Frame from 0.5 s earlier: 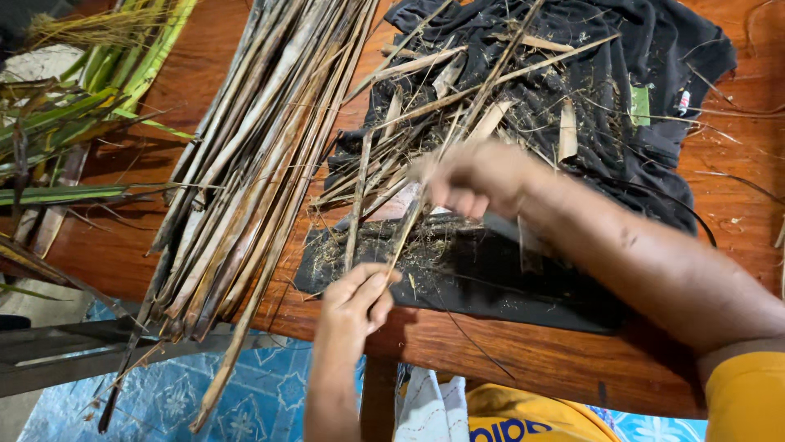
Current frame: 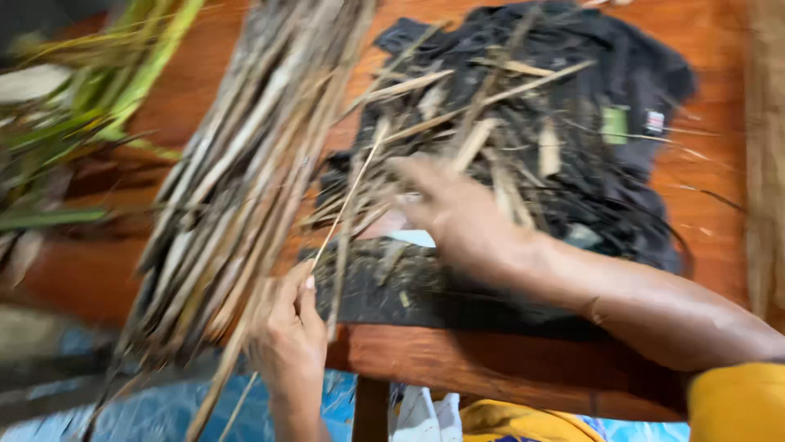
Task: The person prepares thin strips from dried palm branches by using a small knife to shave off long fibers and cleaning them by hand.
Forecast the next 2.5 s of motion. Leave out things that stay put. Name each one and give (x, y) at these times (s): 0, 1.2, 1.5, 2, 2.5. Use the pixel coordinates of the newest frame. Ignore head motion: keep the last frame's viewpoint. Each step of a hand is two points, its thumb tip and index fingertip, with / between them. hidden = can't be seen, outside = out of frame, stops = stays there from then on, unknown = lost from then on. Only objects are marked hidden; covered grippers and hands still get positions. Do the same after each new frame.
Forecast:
left hand: (306, 282)/(309, 263) (313, 278)/(301, 265) (405, 277)/(396, 264) (470, 227)/(487, 187) (363, 225)/(346, 199)
right hand: (403, 224)/(387, 197) outside (728, 191)/(675, 144) (416, 167)/(417, 166) (426, 202)/(434, 203)

